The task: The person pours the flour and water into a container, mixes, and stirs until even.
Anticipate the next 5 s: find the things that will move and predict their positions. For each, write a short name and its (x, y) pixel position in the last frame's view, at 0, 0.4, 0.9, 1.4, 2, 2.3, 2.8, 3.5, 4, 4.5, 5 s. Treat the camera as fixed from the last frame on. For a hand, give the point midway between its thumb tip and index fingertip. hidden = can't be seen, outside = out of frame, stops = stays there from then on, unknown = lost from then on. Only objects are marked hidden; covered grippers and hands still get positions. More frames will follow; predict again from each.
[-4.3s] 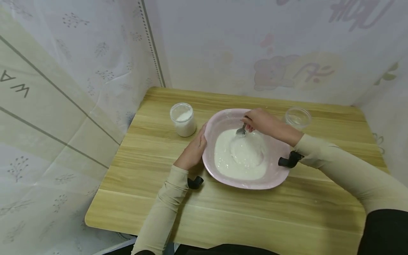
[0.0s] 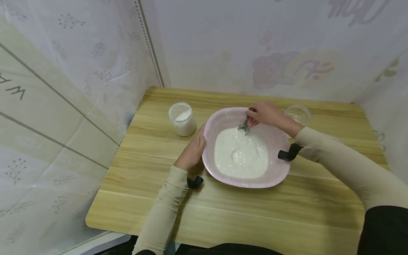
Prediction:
metal spoon: (245, 123) (224, 127) (228, 158) (261, 151) (256, 125) (247, 123) (225, 128) (250, 161) (262, 139) (255, 124) (247, 123)
right hand: (241, 116) (221, 121) (222, 154) (252, 146) (251, 120) (244, 116) (221, 124) (241, 156) (254, 133) (250, 120) (243, 115)

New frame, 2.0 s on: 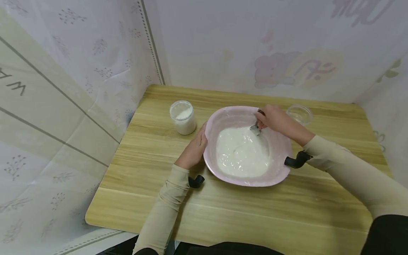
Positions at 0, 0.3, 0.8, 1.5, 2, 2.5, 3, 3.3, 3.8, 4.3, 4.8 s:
metal spoon: (257, 124) (248, 122) (226, 127) (251, 160) (263, 138) (256, 123) (248, 122) (235, 123) (226, 156) (262, 143) (245, 128)
right hand: (252, 120) (245, 115) (222, 123) (242, 155) (255, 132) (252, 119) (245, 114) (232, 117) (221, 150) (253, 137) (241, 126)

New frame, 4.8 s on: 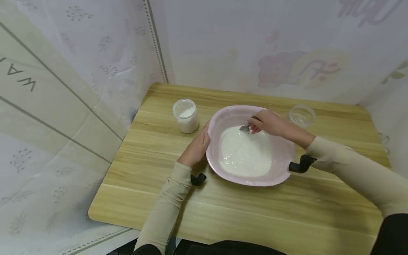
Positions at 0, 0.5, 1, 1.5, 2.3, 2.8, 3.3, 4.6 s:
metal spoon: (248, 127) (249, 131) (259, 159) (242, 138) (255, 158) (259, 136) (247, 125) (249, 124)
right hand: (244, 125) (245, 133) (251, 153) (238, 135) (249, 153) (251, 130) (242, 122) (244, 121)

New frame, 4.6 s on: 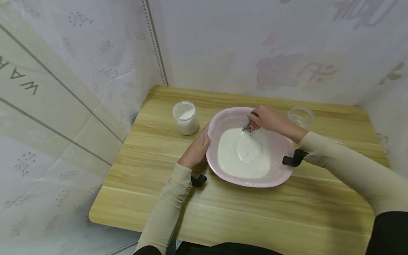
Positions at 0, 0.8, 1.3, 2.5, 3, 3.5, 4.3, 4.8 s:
metal spoon: (249, 125) (238, 160) (267, 143) (257, 144) (257, 145) (255, 139) (255, 132) (251, 162)
right hand: (244, 122) (233, 156) (260, 139) (250, 142) (252, 140) (249, 135) (250, 129) (246, 156)

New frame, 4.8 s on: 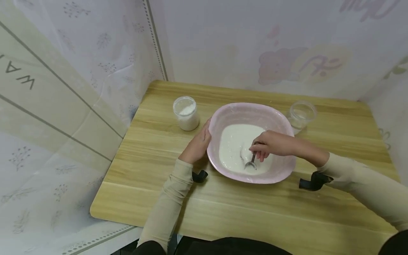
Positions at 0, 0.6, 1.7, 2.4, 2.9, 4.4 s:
metal spoon: (253, 158) (260, 125) (252, 121) (241, 158) (246, 142) hidden
right hand: (248, 151) (255, 122) (247, 119) (237, 155) (248, 145) unknown

